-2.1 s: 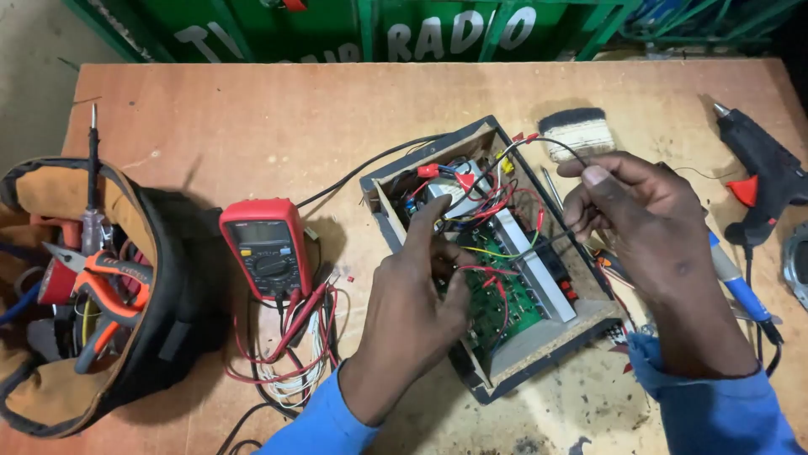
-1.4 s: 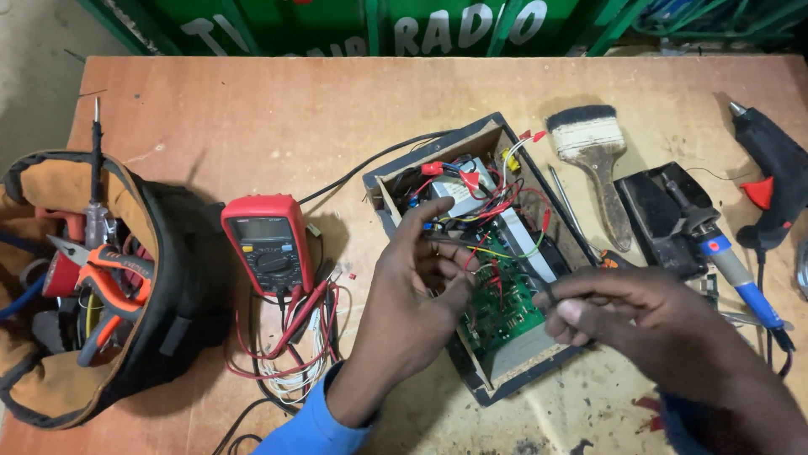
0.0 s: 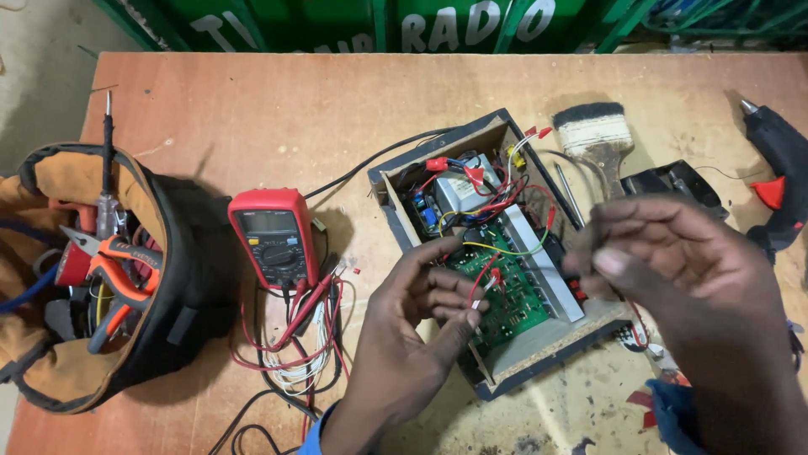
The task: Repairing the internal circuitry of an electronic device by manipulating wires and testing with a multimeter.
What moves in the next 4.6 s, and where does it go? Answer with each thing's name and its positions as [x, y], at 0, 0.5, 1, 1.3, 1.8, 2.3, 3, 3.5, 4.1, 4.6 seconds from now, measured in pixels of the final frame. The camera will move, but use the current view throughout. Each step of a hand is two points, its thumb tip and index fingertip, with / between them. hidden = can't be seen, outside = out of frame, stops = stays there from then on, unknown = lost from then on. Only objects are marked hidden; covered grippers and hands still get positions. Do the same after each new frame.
thin black cable: [593, 215] [554, 282] stops
white and red ribbon cable with connector: [485, 291] [485, 291] [472, 296] [462, 287] [473, 289] [475, 287] [533, 251] [520, 258] [497, 263] [468, 266]
left hand: [481, 315]/[462, 240] [469, 291]/[452, 227] [458, 334]/[444, 311] [472, 344]/[449, 313] [470, 338]/[446, 307] [468, 338]/[445, 305] [470, 336]/[447, 309] [486, 339]/[490, 269] [478, 274]/[478, 268] [468, 275]/[471, 262]
right hand: [592, 266]/[590, 226] [533, 349]/[527, 329] [491, 330]/[482, 320] [481, 325]/[478, 322] [484, 319]/[496, 330] [482, 316]/[490, 327] [557, 283]/[546, 302] [551, 259]/[536, 253] [536, 283]/[518, 262] [510, 305]/[506, 260]

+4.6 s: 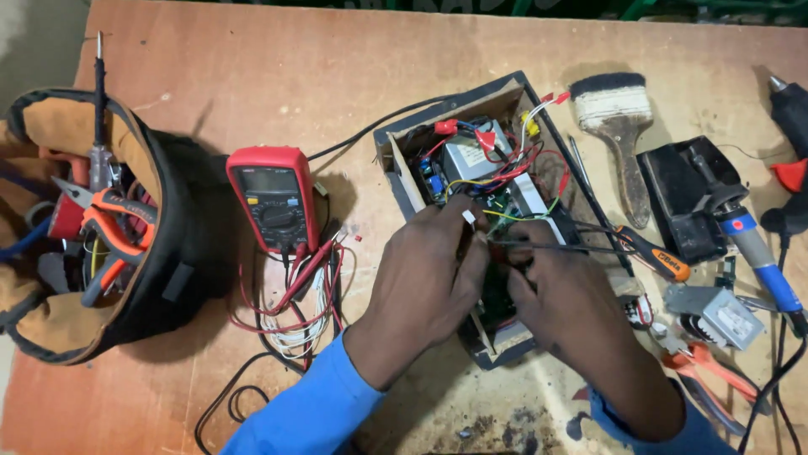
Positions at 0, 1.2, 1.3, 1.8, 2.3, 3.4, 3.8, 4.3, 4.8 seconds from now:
white and red ribbon cable with connector: [477, 227] [506, 260] [509, 259] [554, 274] [562, 261] [546, 276] [528, 262] [503, 268] [499, 278]
left hand: [474, 243]/[478, 230] [499, 278]/[496, 231] [493, 272]/[495, 231] [496, 254]/[492, 209] [496, 262]/[513, 204] [502, 284]/[515, 282] [483, 266]/[478, 247] [448, 282]/[449, 288] [457, 292]/[460, 272]
right hand: [514, 279]/[512, 233] [549, 258]/[556, 286] [547, 260]/[550, 268] [574, 303]/[588, 336] [583, 281]/[561, 258] [565, 289]/[565, 274] [506, 282]/[500, 261] [507, 272]/[495, 272] [497, 283]/[488, 282]

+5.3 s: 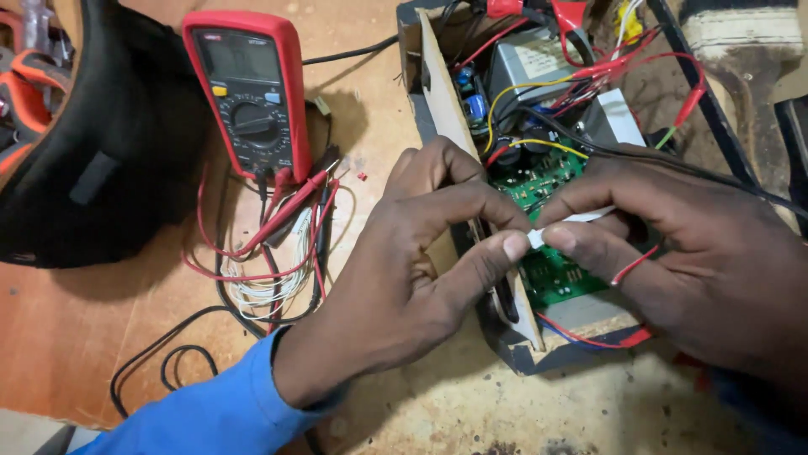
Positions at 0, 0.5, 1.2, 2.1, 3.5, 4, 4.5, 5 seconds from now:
open wooden amplifier box with circuit board: [581, 154] [581, 154] [577, 164] [575, 170] stops
white and red ribbon cable with connector: [574, 221] [565, 229] [552, 227] [544, 237] [557, 248] [555, 264] [553, 279] [559, 267]
left hand: [523, 238]/[529, 240] [521, 237]/[530, 235] [495, 270]/[486, 171] [496, 267]/[486, 177] [502, 269]/[473, 221] [493, 256]/[466, 216] stops
right hand: [556, 234]/[543, 229] [555, 246]/[538, 216] [536, 241]/[538, 242] [536, 250]/[530, 249] [531, 262]/[530, 266] [530, 273]/[547, 284] [537, 289]/[540, 287] [541, 277]/[537, 279]

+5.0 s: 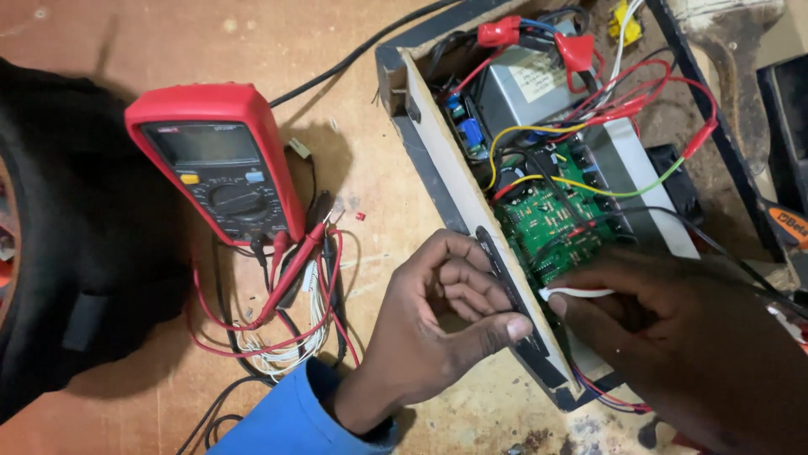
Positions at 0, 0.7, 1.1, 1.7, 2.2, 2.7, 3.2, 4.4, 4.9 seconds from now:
white and red ribbon cable with connector: [578, 292] [590, 307] [583, 310] [582, 306] [575, 310] [575, 306] [576, 303] [583, 299] [596, 289]
right hand: [564, 308]/[556, 301] [559, 310]/[560, 311] [559, 301]/[558, 302] [560, 310]/[553, 298] [553, 316]/[555, 300] [559, 308]/[560, 319] [557, 310]/[557, 305] [562, 312]/[555, 309] [575, 298]/[564, 291]

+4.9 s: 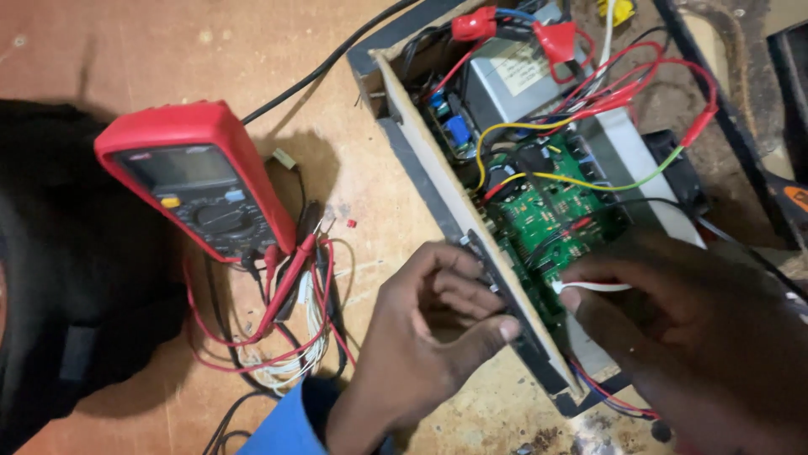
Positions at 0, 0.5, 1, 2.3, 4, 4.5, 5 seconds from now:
open wooden amplifier box with circuit board: [574, 190] [582, 186] [612, 172] [451, 170] [394, 216] [341, 267] [390, 246]
white and red ribbon cable with connector: [595, 287] [600, 321] [697, 324] [518, 256] hidden hidden hidden
left hand: [517, 321]/[487, 280] [521, 341]/[483, 284] [559, 366]/[491, 290] [371, 401]/[374, 247] [294, 251]/[188, 313] [207, 325]/[71, 372] [253, 271]/[191, 322]
right hand: [572, 298]/[562, 289] [572, 329]/[573, 314] [675, 301]/[674, 298] [467, 260]/[448, 227] unknown

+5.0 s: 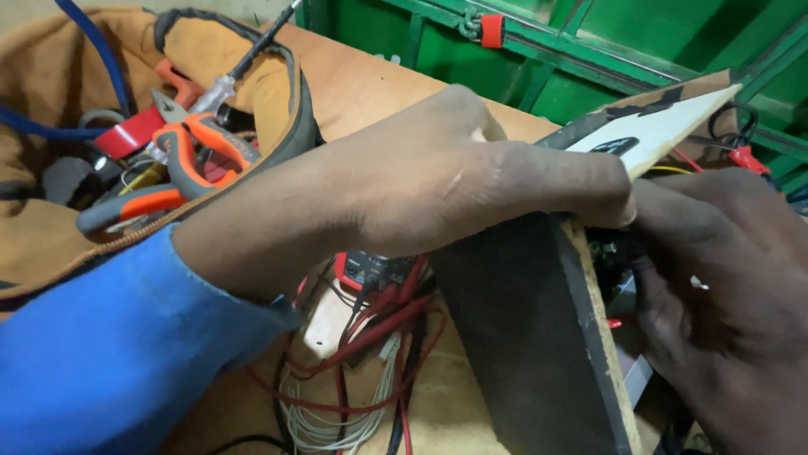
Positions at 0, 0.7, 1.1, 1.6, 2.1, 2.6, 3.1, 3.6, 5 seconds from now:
open wooden amplifier box with circuit board: [619, 291] [631, 273] [638, 282] [644, 278] [636, 284] [639, 280] [634, 279] [633, 278] [638, 283]
left hand: [634, 193]/[509, 228] [618, 185]/[532, 234] [617, 189]/[516, 233] [628, 198]/[533, 234] [641, 181]/[596, 231] [640, 185]/[572, 245] [642, 178]/[585, 242] [637, 184]/[563, 245] [637, 199]/[534, 243]
right hand: [648, 251]/[604, 190] [675, 230]/[603, 195] [634, 225]/[598, 199] [626, 226]/[606, 208] [627, 206]/[611, 193] [659, 236]/[608, 198] [648, 218]/[606, 198] [660, 216]/[597, 193] [613, 219]/[595, 208]

